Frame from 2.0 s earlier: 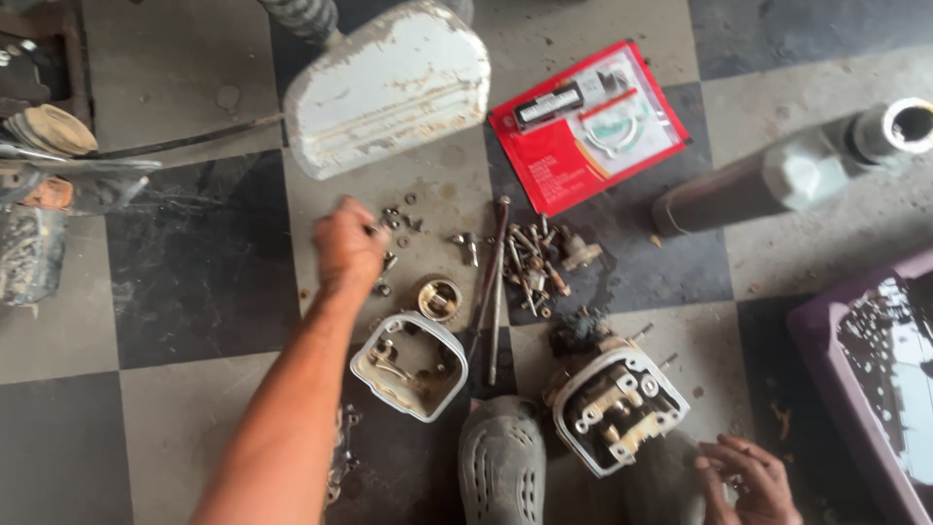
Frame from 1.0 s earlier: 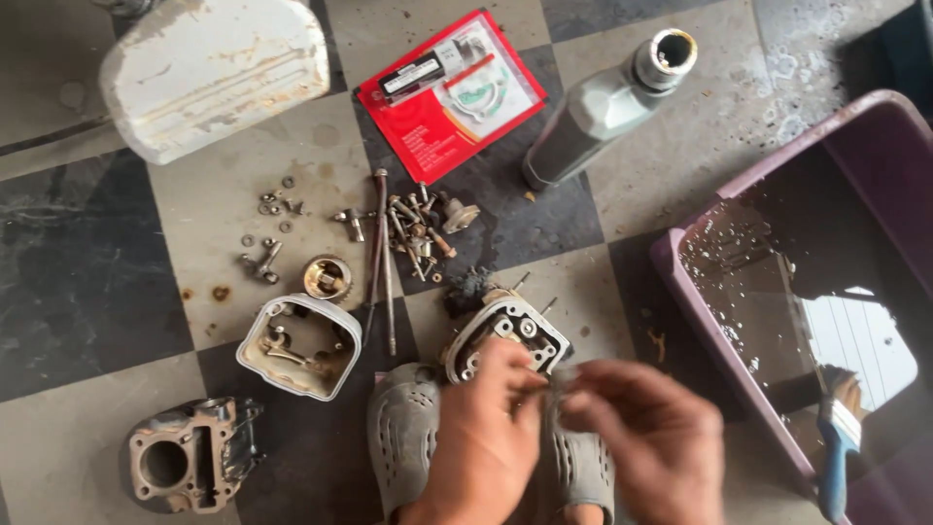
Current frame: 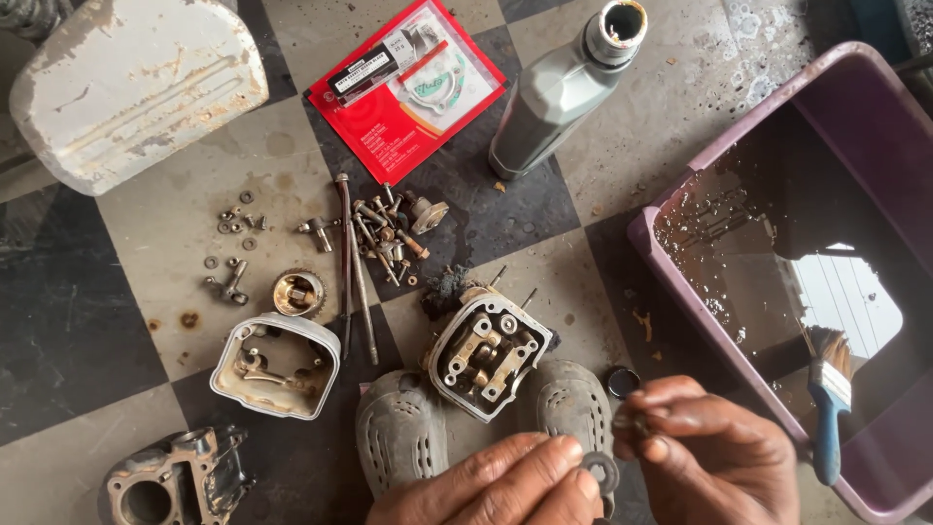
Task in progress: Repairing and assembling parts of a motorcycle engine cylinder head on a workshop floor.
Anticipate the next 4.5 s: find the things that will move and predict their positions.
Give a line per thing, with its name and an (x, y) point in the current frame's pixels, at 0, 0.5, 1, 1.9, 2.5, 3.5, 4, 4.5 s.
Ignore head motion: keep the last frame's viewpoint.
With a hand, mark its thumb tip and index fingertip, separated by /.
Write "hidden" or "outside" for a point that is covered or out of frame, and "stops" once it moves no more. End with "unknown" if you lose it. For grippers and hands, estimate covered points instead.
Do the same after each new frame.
engine cylinder head: (488, 353) (488, 353) (488, 353) (498, 372) stops
dark flat metal washer: (598, 472) (621, 511) (545, 476) (502, 396) (505, 399) (506, 396) hidden hidden
short metal bolt: (630, 424) (636, 494) (554, 475) (507, 400) (510, 401) (512, 399) stops
left hand: (585, 487)/(574, 469) (576, 516)/(601, 513) (526, 478)/(509, 414) (497, 432)/(480, 337) (498, 430)/(477, 332) (492, 434)/(479, 331) (489, 434)/(477, 329) (490, 432)/(489, 327)
right hand: (657, 446)/(666, 433) outside/(673, 504) (567, 487)/(569, 475) (514, 410)/(516, 401) (513, 407)/(513, 400) (517, 398)/(513, 403) (518, 398)/(510, 408) (524, 390)/(510, 417)

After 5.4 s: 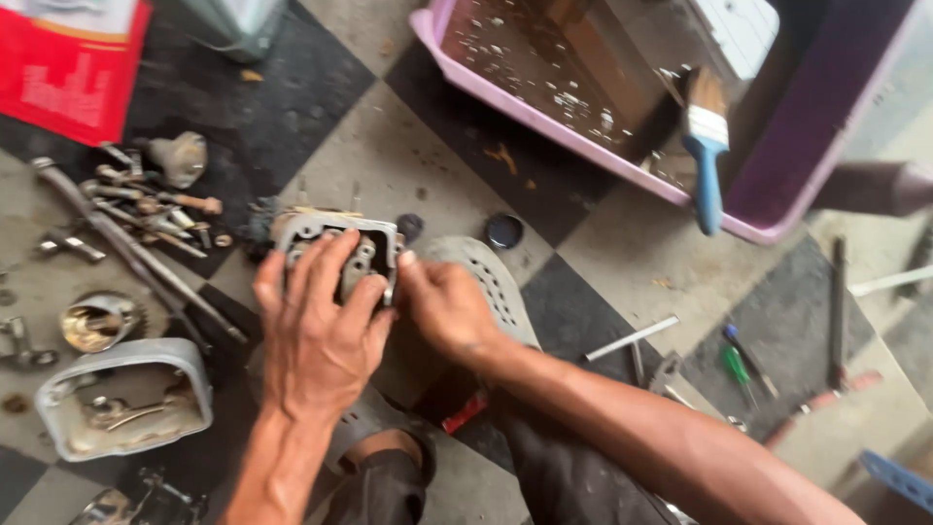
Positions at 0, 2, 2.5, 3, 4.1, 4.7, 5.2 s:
engine cylinder head: (338, 260) (283, 288) stops
grey oil bottle: (233, 22) (233, 22) (233, 22) (233, 22) outside outside outside
black bottle cap: (503, 230) (503, 230) (503, 230) (503, 230) outside outside outside
left hand: (384, 312)/(386, 273) (388, 311)/(381, 259) (584, 362)/(546, 306) (408, 163)/(265, 91) outside outside outside

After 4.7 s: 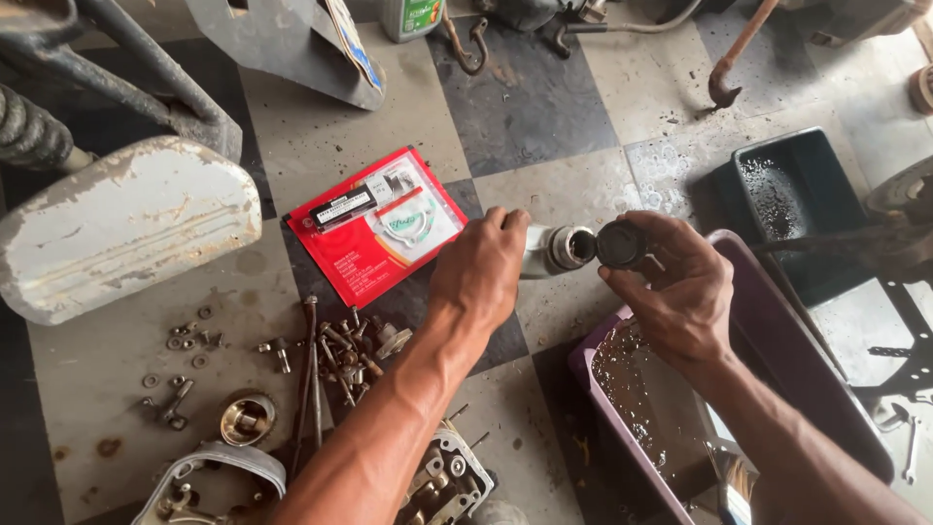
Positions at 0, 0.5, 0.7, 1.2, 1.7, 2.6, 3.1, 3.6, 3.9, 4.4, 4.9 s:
engine cylinder head: (445, 481) (445, 481) (445, 481) (445, 481) (445, 481) (445, 481) (445, 481) (445, 481) (445, 481) (466, 497) (473, 513)
grey oil bottle: (545, 249) (543, 250) (543, 253) (531, 255) (528, 251) (519, 257) (524, 258) (486, 143) (500, 177) hidden hidden
black bottle cap: (621, 244) (613, 238) (606, 240) (579, 247) (594, 220) (540, 249) (552, 251) (505, 104) hidden hidden hidden
left hand: (503, 253)/(513, 224) (501, 261)/(510, 232) (503, 261)/(511, 227) (497, 267)/(508, 221) (499, 261)/(504, 226) (499, 260)/(507, 226) (498, 251)/(507, 225) (472, 144)/(469, 118) (496, 214)/(488, 149) (505, 489)/(499, 428) outside/(474, 467)
right hand: (605, 273)/(623, 220) (610, 261)/(620, 206) (611, 255)/(609, 210) (602, 253)/(560, 248) (595, 245)/(606, 190) (592, 248)/(537, 242) (564, 269)/(569, 247) (713, 418)/(709, 390) unknown

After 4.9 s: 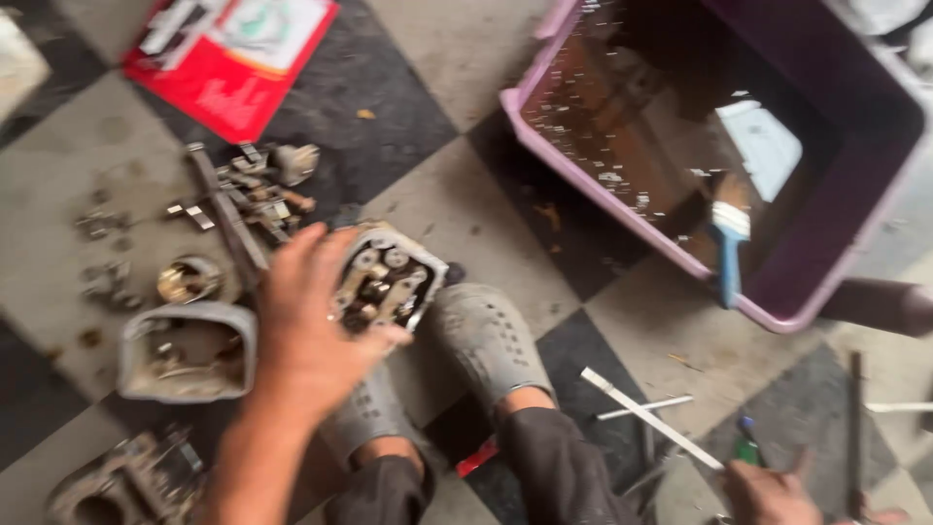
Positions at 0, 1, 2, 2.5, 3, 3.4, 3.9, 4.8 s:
engine cylinder head: (383, 281) (299, 271) (256, 304) stops
long T-handle socket wrench with red handle: (671, 432) (496, 348) (487, 355) (483, 356) (480, 356) (482, 358) (493, 363) (488, 323)
left hand: (391, 326)/(343, 233) (379, 301)/(338, 231) (437, 332)/(450, 315) (444, 325)/(445, 314) (428, 306)/(457, 322) (431, 308)/(454, 326) (429, 308)/(453, 327) (417, 273)/(432, 281)
right hand: (715, 477)/(723, 467) (541, 374)/(544, 367) (554, 411)/(535, 404) (558, 412)/(520, 387) (497, 414)/(480, 326) (537, 364)/(539, 316) (565, 429)/(578, 405) (509, 397)/(535, 365)

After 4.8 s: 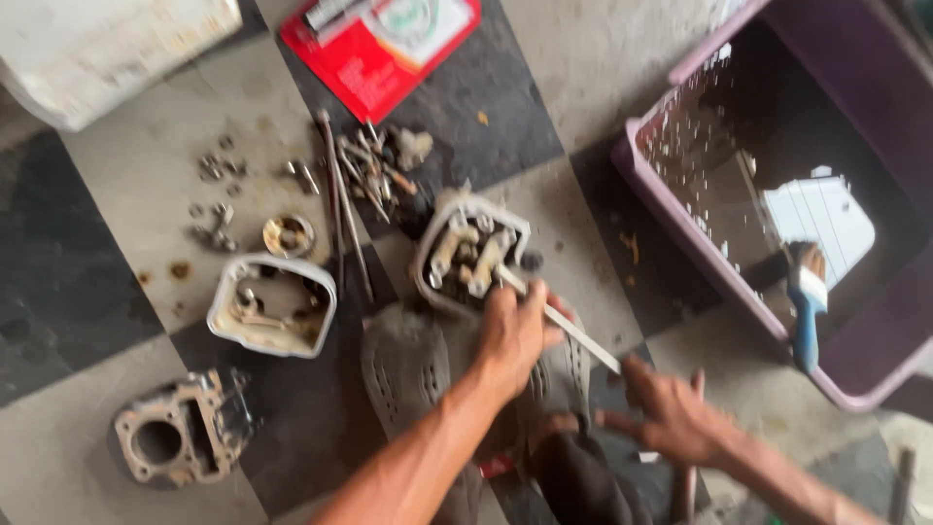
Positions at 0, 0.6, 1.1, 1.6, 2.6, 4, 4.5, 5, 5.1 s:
engine cylinder head: (469, 257) (469, 257) (469, 257) (469, 257) (469, 257) (469, 257) (469, 257) (479, 231) (475, 226)
long T-handle socket wrench with red handle: (590, 344) (593, 298) (608, 303) (626, 318) (609, 321) (608, 322) (599, 329) (592, 332) (589, 326)
left hand: (540, 284)/(548, 294) (540, 255)/(549, 262) (555, 258)/(556, 264) (556, 256)/(556, 268) (578, 287)/(578, 272) (572, 286)/(573, 280) (564, 298)/(535, 271) (479, 286)/(440, 191) (476, 287)/(444, 196)
right hand: (598, 417)/(619, 395) (670, 326)/(653, 316) (679, 374)/(668, 309) (657, 392)/(663, 353) (663, 341)/(650, 341) (651, 354)/(638, 337) (657, 393)/(665, 355) (656, 381)/(660, 351) (657, 376)/(660, 353)

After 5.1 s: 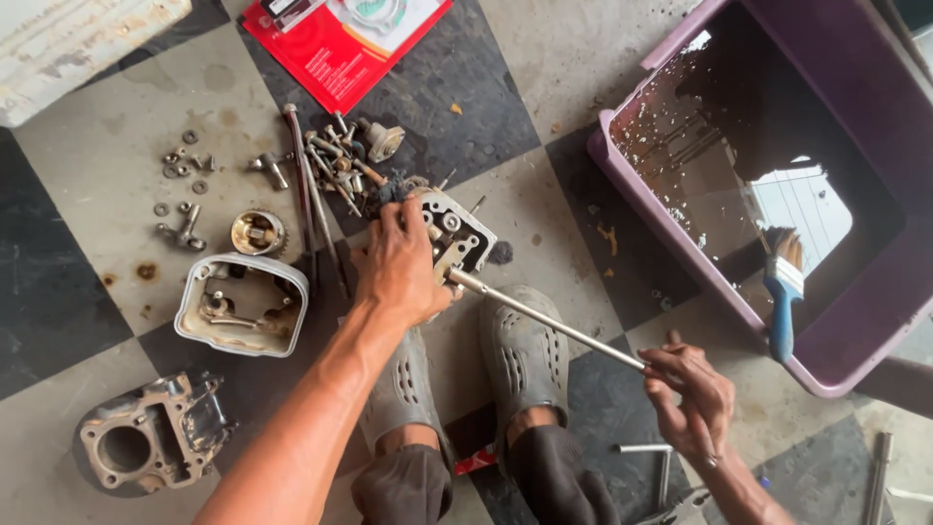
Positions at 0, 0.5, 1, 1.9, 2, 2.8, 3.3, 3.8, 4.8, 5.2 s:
engine cylinder head: (446, 239) (448, 241) (448, 239) (446, 242) (439, 245) (440, 256) (431, 256) (431, 255) (439, 244) (443, 240)
long T-handle socket wrench with red handle: (571, 332) (573, 336) (573, 334) (563, 347) (557, 347) (583, 356) (523, 336) (524, 326) (558, 346) (564, 336)
left hand: (455, 296)/(418, 203) (456, 290)/(414, 207) (461, 280)/(410, 207) (451, 291)/(406, 205) (463, 297)/(409, 200) (443, 295)/(419, 200) (433, 316)/(410, 206) (433, 309)/(406, 205) (460, 278)/(407, 212) (444, 271)/(405, 209)
right hand: (640, 384)/(644, 359) (657, 370)/(643, 363) (658, 360)/(639, 375) (633, 406)/(633, 395) (636, 412)/(636, 399) (636, 418)/(645, 410) (583, 392)/(592, 384) (576, 385)/(590, 376) (625, 406)/(637, 395) (681, 356)/(643, 383)

